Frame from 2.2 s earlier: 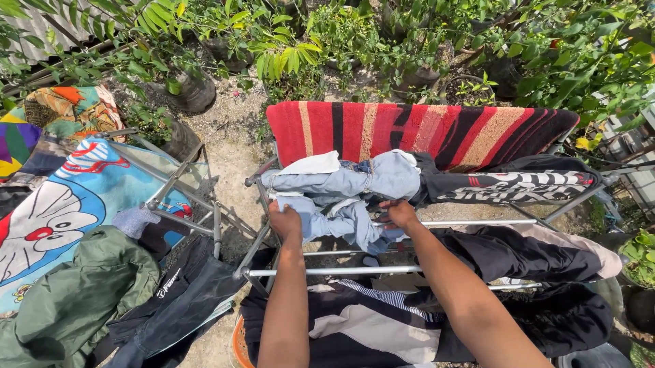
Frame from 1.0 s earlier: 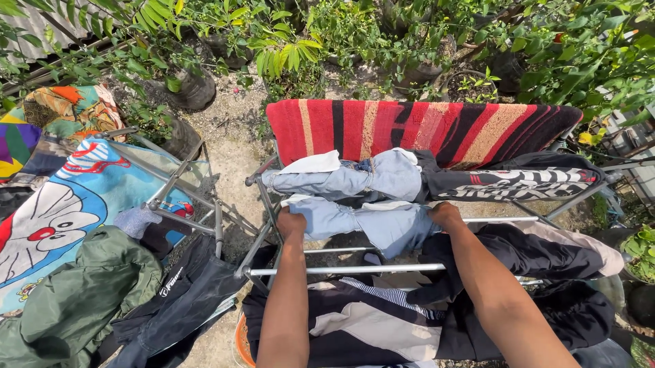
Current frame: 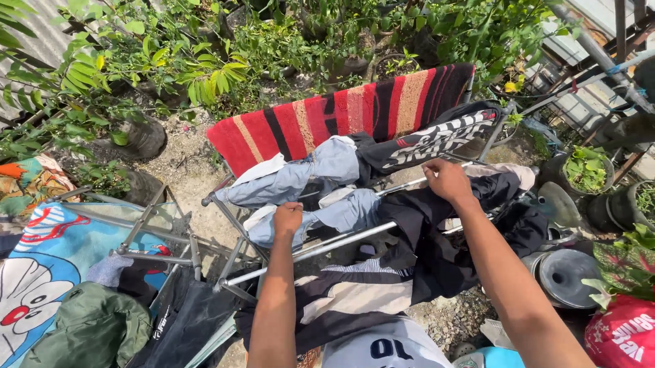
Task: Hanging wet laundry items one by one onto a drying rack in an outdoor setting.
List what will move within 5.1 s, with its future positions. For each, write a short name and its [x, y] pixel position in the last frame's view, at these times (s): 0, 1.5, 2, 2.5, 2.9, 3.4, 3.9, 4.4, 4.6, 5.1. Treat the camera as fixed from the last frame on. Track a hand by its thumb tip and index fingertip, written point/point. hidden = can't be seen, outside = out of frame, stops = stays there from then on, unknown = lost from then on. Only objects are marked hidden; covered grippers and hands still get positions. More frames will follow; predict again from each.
dark garment with beige panel: [440, 202] [445, 203] [451, 198] [457, 196] [479, 193] [553, 148] [652, 30] [466, 158] stops
left hand: [300, 206]/[300, 206] [410, 200]/[390, 198] [403, 191]/[382, 188] [416, 189]/[416, 184] [445, 204]/[409, 192] [467, 132]/[441, 108] [490, 3]/outside [457, 180]/[427, 160] [476, 191]/[435, 163] [456, 178]/[431, 159]
right hand: [426, 170]/[425, 166] [493, 171]/[491, 171] [493, 162]/[492, 156] [490, 170]/[491, 167] [506, 162]/[507, 157] [625, 122]/[613, 86] outside [490, 179]/[486, 166] [482, 175]/[471, 159] [497, 204]/[512, 168]

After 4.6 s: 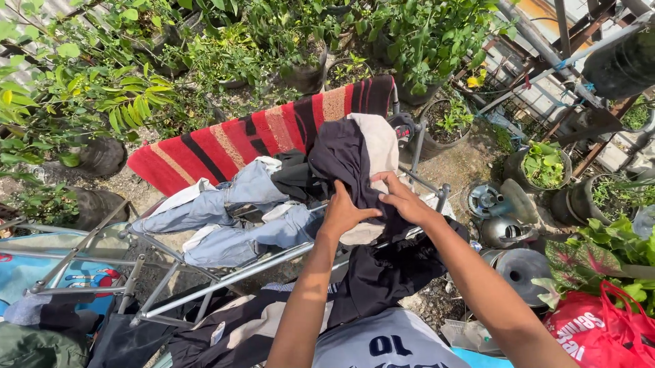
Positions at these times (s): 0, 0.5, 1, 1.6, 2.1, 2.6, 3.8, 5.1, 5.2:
dark garment with beige panel: [358, 172] [361, 173] [358, 172] [338, 150] [348, 167] [364, 200] [352, 193] stops
left hand: [377, 209]/[344, 179] [363, 195]/[344, 174] [348, 188]/[335, 171] [351, 176]/[334, 161] [374, 210]/[363, 189] [366, 221]/[349, 212] [310, 196]/[305, 195] [311, 176]/[304, 176] [315, 180]/[303, 175]
right hand: [378, 194]/[371, 176] [398, 221]/[409, 184] [413, 196]/[407, 194] [399, 184]/[401, 181] [379, 181]/[371, 156] [398, 193]/[390, 195] [388, 163]/[391, 166] [384, 163]/[391, 157] [378, 171]/[386, 161]

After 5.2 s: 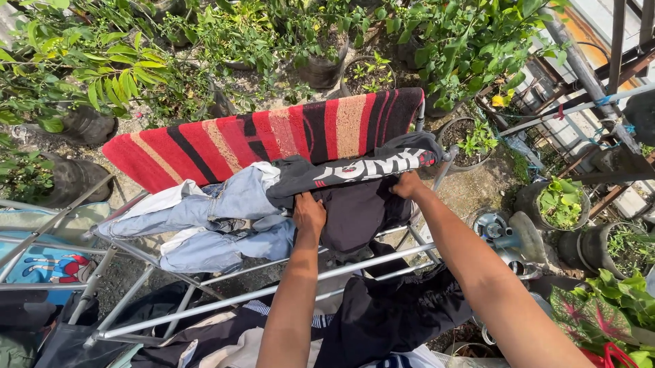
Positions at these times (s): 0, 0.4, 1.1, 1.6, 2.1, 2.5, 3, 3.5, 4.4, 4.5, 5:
black elastic-waist shorts: [397, 317] [397, 317] [397, 317] [397, 317] [393, 336] [396, 347] [402, 341] [401, 313] outside outside outside
dark and beige garment with striped lining: [233, 342] [233, 342] [233, 342] [233, 342] [229, 342] [234, 328] [233, 351] [238, 358] stops
left hand: [318, 198]/[306, 189] [346, 227]/[328, 206] [332, 225]/[316, 213] [311, 255]/[303, 239] [270, 335]/[267, 329] [272, 350]/[271, 346] [307, 359]/[305, 350] [342, 332]/[331, 326] outside outside outside/[383, 356]
right hand: [387, 193]/[397, 182] [372, 208]/[384, 203] [388, 210]/[393, 193] [410, 226]/[403, 218] [423, 328]/[425, 316] [421, 360]/[431, 332] [434, 341]/[433, 324] [463, 284]/[470, 275] outside outside [527, 367]/[536, 363]

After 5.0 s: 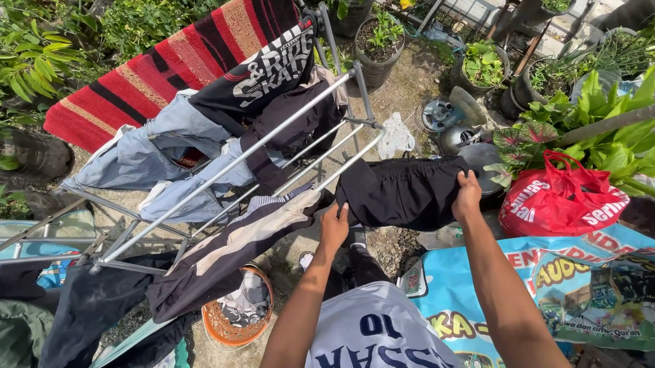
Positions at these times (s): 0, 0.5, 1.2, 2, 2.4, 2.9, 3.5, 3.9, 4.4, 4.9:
black elastic-waist shorts: [401, 192] [348, 171] [313, 150] [313, 150] [312, 146] [316, 146] [313, 145] [314, 143] [313, 130] [319, 135]
left hand: [343, 206]/[339, 201] [317, 195]/[313, 195] [295, 171]/[277, 177] [299, 173]/[292, 169] [305, 187]/[294, 182] [289, 184]/[293, 189] [274, 183]/[262, 189] [286, 182]/[273, 184] [273, 195]/[263, 193] [313, 184]/[307, 181]
right hand: [460, 170]/[471, 168] [386, 156]/[383, 152] [359, 123]/[369, 118] [338, 149]/[334, 138] [348, 148]/[349, 140] [356, 144]/[357, 151] [353, 140]/[364, 127] [361, 142]/[364, 150] [358, 137]/[367, 120] [369, 134]/[371, 135]

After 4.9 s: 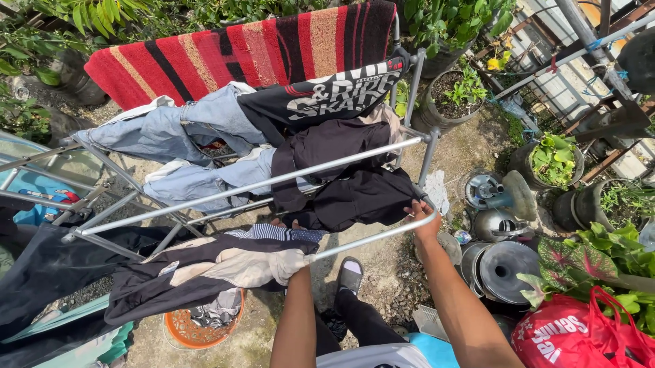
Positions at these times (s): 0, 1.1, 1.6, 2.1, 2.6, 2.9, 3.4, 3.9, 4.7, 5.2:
black elastic-waist shorts: [360, 197] [346, 216] stops
dark and beige garment with striped lining: [213, 269] [213, 269] [230, 281] [227, 281] [216, 292] [235, 288] [285, 300] [303, 296] [321, 318] [282, 282]
left hand: [332, 234]/[326, 226] [271, 306]/[270, 295] [141, 329]/[146, 333] [125, 304]/[125, 301] [120, 306]/[126, 307] [115, 315]/[122, 314] [159, 309]/[142, 309] [154, 319]/[167, 307] [174, 358]/[178, 357] [160, 290]/[160, 285]
right hand: [412, 202]/[413, 202] [311, 294]/[309, 277] [286, 274]/[312, 262] [292, 273]/[302, 267] [251, 302]/[271, 278] [298, 262]/[308, 250] [418, 265]/[430, 264] [428, 266]/[431, 267] [480, 290]/[476, 295] [395, 259]/[377, 255]

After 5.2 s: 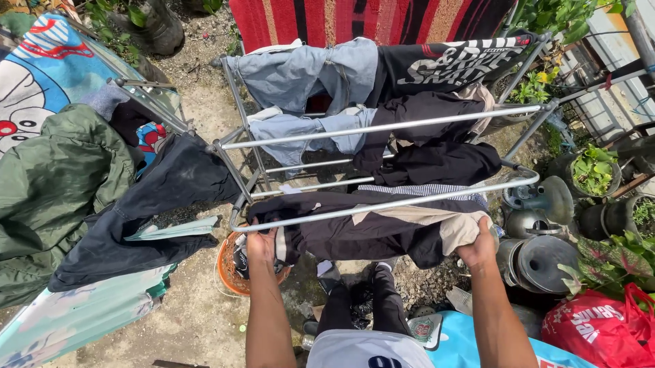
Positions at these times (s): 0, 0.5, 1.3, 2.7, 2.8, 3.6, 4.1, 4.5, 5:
dark and beige garment with striped lining: [368, 225] [346, 184] [333, 187] [334, 175] [340, 175] [318, 174] [324, 180] [327, 180] [333, 187]
left hand: [257, 215]/[257, 212] [248, 186]/[243, 178] [290, 208]/[271, 206] [282, 193]/[279, 202] [282, 192]/[282, 203] [288, 196]/[278, 183] [283, 202]/[280, 192] stops
right hand: [484, 212]/[461, 210] [440, 181]/[420, 180] [404, 184]/[405, 180] [390, 176]/[395, 165] [390, 171]/[395, 159] [352, 198]/[348, 172] [376, 187]/[394, 188] [396, 190]/[394, 202] [393, 194]/[411, 190]

